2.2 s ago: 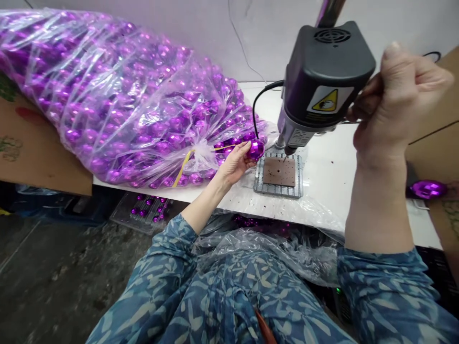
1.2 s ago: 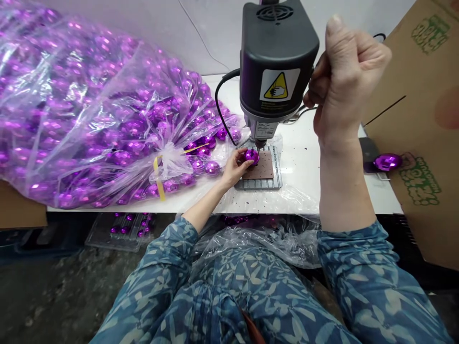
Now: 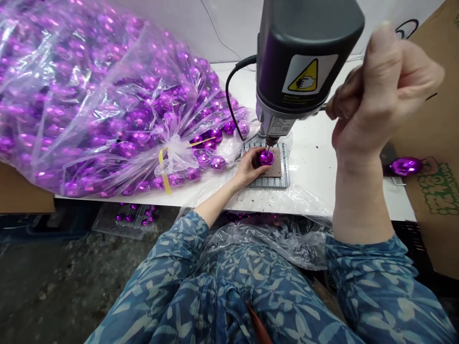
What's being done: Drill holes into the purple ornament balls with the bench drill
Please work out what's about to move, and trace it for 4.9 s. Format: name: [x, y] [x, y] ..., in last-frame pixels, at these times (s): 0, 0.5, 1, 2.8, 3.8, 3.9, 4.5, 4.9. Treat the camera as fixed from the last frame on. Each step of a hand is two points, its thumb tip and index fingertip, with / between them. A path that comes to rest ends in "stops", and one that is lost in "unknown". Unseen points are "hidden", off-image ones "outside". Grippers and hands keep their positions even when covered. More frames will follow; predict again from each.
purple ornament ball: hidden hidden hidden hidden [228, 147] [232, 153] [247, 154] [254, 151]
bench drill feed lever: [326, 107] [320, 116] [318, 119] [335, 93] [335, 92] [336, 94] [331, 98] [330, 99]
left hand: [272, 167]/[267, 151] [272, 167]/[267, 151] [272, 167]/[267, 151] [240, 198]/[248, 194] [229, 143]/[231, 139] [230, 142]/[236, 148] [245, 151]/[245, 151] [255, 154]/[251, 146]
right hand: [400, 19]/[346, 94] [372, 86]/[332, 131] [347, 119]/[331, 149] outside/[364, 53] outside/[355, 53] outside/[357, 55] outside/[358, 56] outside/[360, 56]

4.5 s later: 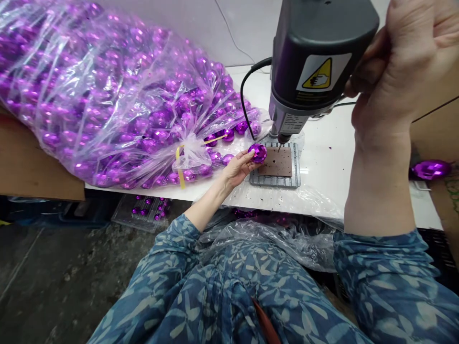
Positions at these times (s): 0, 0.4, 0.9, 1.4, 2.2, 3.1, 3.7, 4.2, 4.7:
purple ornament ball: [257, 154] [264, 151] [272, 153] [276, 156] [277, 156] [277, 157] [273, 190] hidden hidden
bench drill feed lever: [344, 97] [343, 98] [344, 98] [344, 98] [333, 114] [328, 120] [355, 85] hidden hidden
left hand: [256, 150]/[256, 151] [265, 153]/[261, 146] [274, 159]/[269, 148] [279, 164]/[274, 150] [280, 164]/[275, 151] [280, 164]/[275, 151] [276, 201]/[275, 187] [253, 218]/[253, 212] [258, 214]/[262, 210]
right hand: outside/[371, 56] outside/[373, 56] outside/[371, 58] outside/[369, 58] [385, 85]/[347, 128] [337, 142]/[325, 155] outside/[395, 41] unknown

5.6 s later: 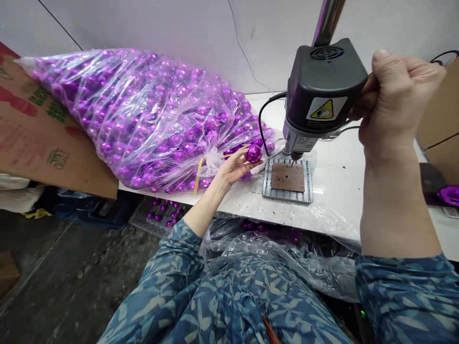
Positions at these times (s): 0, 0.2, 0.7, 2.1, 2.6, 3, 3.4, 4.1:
purple ornament ball: [253, 153] [255, 164] [263, 166] [271, 168] [273, 169] [272, 167] [273, 168] [269, 167]
left hand: [250, 148]/[249, 147] [251, 152]/[251, 155] [260, 161]/[259, 160] [271, 164]/[267, 162] [275, 164]/[269, 160] [273, 163]/[269, 160] [276, 163]/[269, 160] [266, 163]/[265, 161]
right hand: [369, 44]/[363, 92] [368, 41]/[362, 92] [365, 48]/[357, 95] [369, 41]/[360, 93] [367, 46]/[360, 95] [371, 38]/[361, 94] [373, 36]/[360, 95] [367, 48]/[361, 93]

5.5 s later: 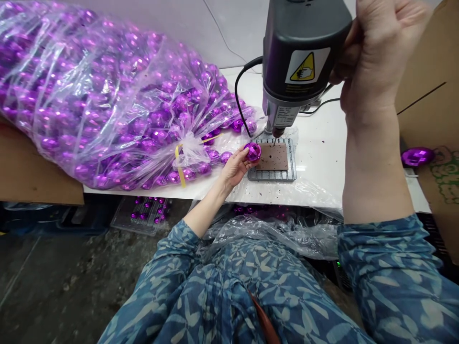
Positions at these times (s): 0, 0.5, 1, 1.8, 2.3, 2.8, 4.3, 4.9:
purple ornament ball: [252, 152] [255, 151] [251, 159] [243, 168] [247, 163] [261, 148] [267, 146] [272, 151]
left hand: [250, 146]/[250, 145] [254, 147]/[252, 147] [248, 152]/[248, 149] [239, 163]/[242, 158] [244, 160]/[248, 152] [264, 147]/[259, 141] [270, 147]/[265, 138] [276, 159]/[272, 144]

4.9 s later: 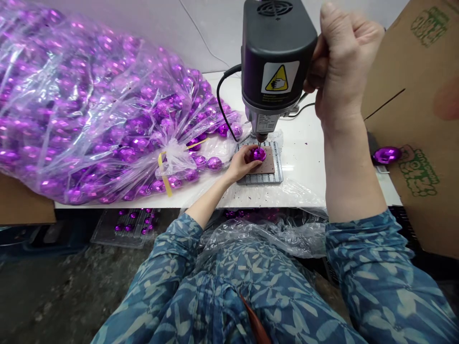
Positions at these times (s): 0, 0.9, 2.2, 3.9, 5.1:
bench drill feed lever: [306, 94] [296, 107] [294, 112] [307, 93] [305, 86]
left hand: [263, 162]/[258, 147] [262, 165]/[258, 150] [262, 164]/[255, 150] [247, 232]/[249, 229] [210, 122]/[219, 131]
right hand: outside/[317, 58] [339, 52]/[314, 103] [323, 89]/[310, 118] [328, 5]/[312, 61] outside/[313, 60]

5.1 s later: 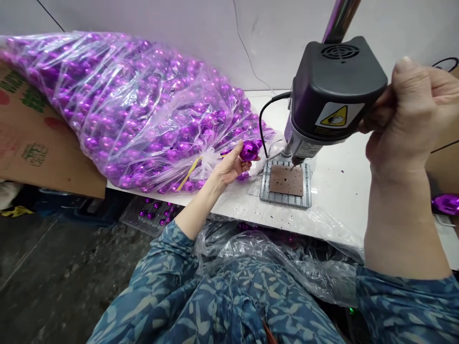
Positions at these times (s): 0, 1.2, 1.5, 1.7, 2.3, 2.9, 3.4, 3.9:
purple ornament ball: [249, 151] [268, 174] [275, 173] [280, 171] [286, 175] stops
bench drill feed lever: [361, 127] [354, 134] [355, 135] [357, 136] [357, 136] [355, 135] [351, 139] [341, 147]
left hand: [247, 140]/[253, 148] [272, 172]/[266, 166] [279, 172]/[273, 166] [282, 172]/[278, 164] [287, 182]/[283, 169] [292, 185]/[289, 171] stops
right hand: [398, 54]/[373, 104] [393, 47]/[373, 105] [405, 41]/[375, 105] [431, 28]/[375, 105] [431, 28]/[378, 104] [413, 39]/[379, 106] [406, 74]/[379, 119] [387, 135]/[360, 157]

